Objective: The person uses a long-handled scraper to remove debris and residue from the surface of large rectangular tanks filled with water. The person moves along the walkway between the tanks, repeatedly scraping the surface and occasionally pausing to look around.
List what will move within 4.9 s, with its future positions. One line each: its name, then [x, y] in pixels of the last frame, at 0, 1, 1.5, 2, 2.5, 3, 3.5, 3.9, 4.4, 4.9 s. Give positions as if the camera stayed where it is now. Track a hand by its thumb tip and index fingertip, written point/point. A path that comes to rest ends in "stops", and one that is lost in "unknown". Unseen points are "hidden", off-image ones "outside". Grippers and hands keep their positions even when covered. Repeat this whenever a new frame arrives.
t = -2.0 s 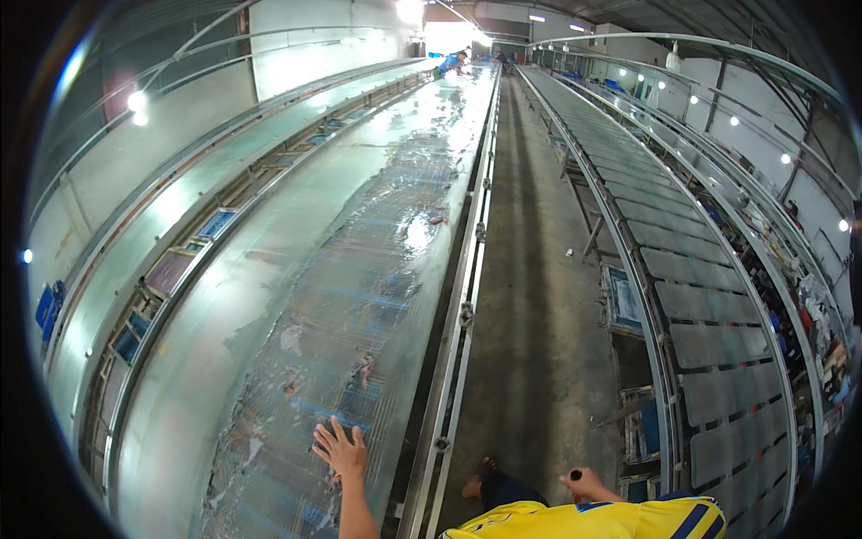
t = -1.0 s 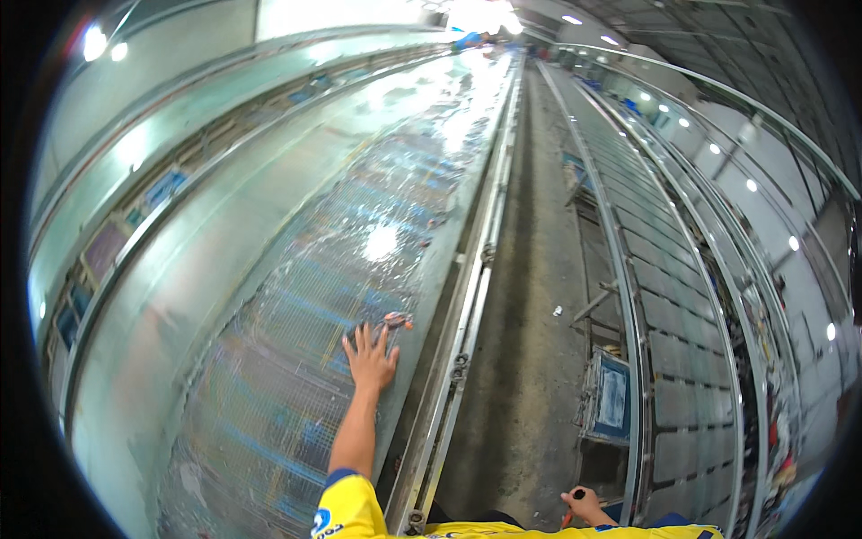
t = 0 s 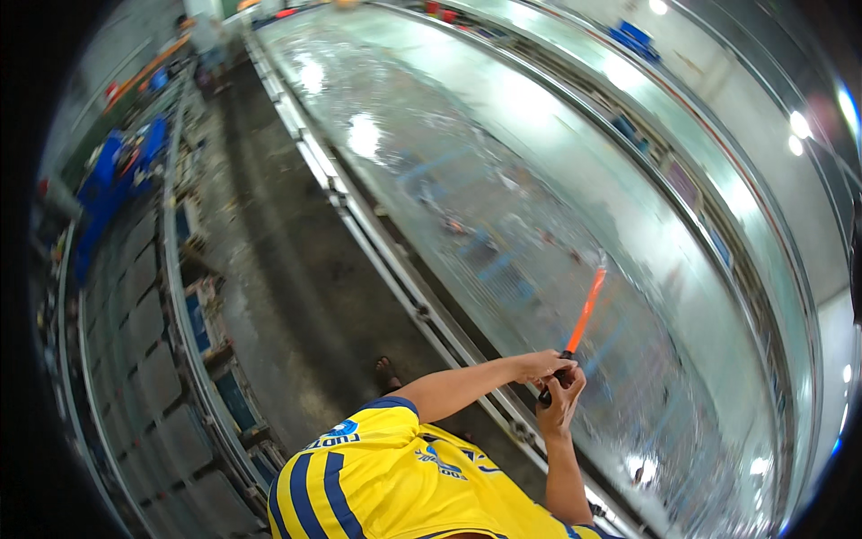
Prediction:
orange long-handled scraper: [579, 327] [246, 267] [236, 258] [220, 177] [220, 151] [225, 90] [242, 39] [258, 34] [278, 28] [294, 30]
left hand: [572, 364]/[566, 377] [254, 293]/[250, 300] [244, 274]/[243, 280] [220, 193]/[216, 198] [219, 161]/[216, 163] [223, 99]/[220, 102] [236, 49]/[234, 52] [247, 42]/[246, 44] [265, 35]/[266, 34] [276, 38]/[279, 37]
right hand: [547, 396]/[548, 376] [494, 242]/[514, 236] [360, 112]/[370, 105] [350, 103]/[364, 98] [322, 87]/[335, 83] [304, 54]/[315, 51] [296, 37]/[305, 32] [266, 41]/[270, 38] [302, 43]/[308, 40] [271, 40]/[278, 37]

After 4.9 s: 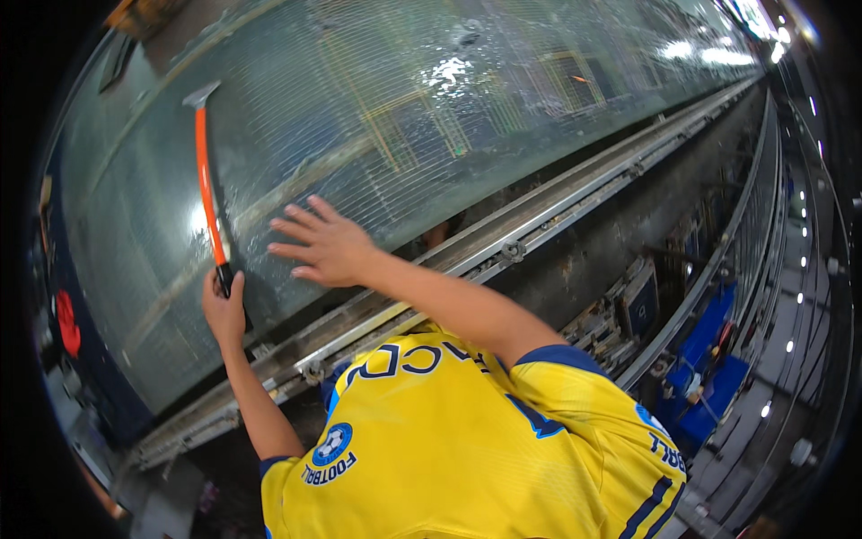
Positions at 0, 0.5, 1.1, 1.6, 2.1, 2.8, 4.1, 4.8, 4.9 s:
orange long-handled scraper: [206, 189] [208, 188] [206, 184] [224, 202] [284, 194] [285, 326] [322, 338] [219, 158] [217, 151]
left hand: [237, 276]/[222, 269] [232, 265]/[228, 265] [236, 268]/[227, 259] [273, 277]/[258, 268] [349, 290]/[321, 285] [340, 442]/[310, 426] [288, 477]/[261, 455] [139, 278]/[133, 229] [140, 220]/[139, 181]
right hand: [300, 272]/[278, 239] [361, 126]/[363, 118] [323, 253]/[302, 224] [468, 144]/[460, 108] [480, 42]/[491, 19] [359, 94]/[343, 69] [338, 261]/[366, 252] [260, 122]/[279, 124] [253, 104]/[261, 107]

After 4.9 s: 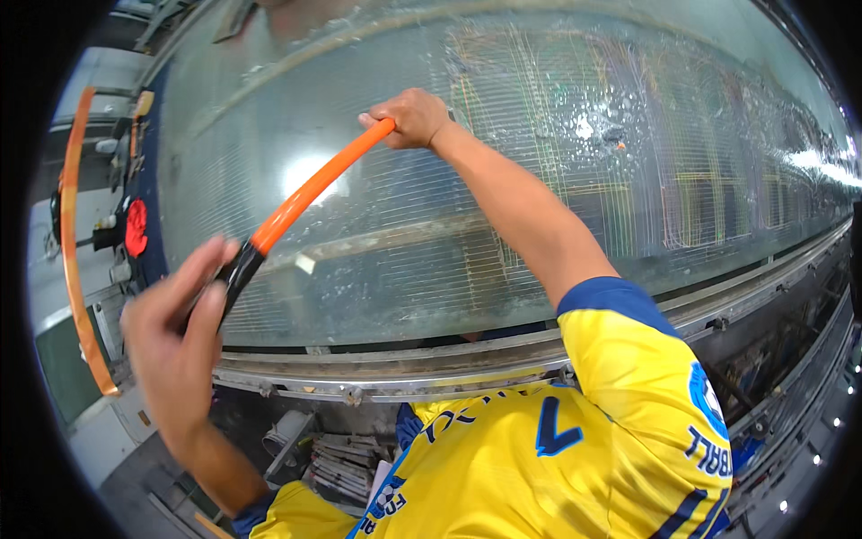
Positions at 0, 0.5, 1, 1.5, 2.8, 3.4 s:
orange long-handled scraper: [310, 191] [409, 411] [330, 216] [334, 98] [272, 101] [403, 387]
left hand: [215, 291]/[216, 245] [345, 524]/[351, 506] [160, 338]/[165, 291] [255, 134]/[271, 114] unknown
right hand: [364, 126]/[373, 129] [438, 320]/[467, 325] [391, 155]/[425, 168] [377, 53]/[367, 51] [367, 63]/[394, 76] [431, 278]/[459, 276]

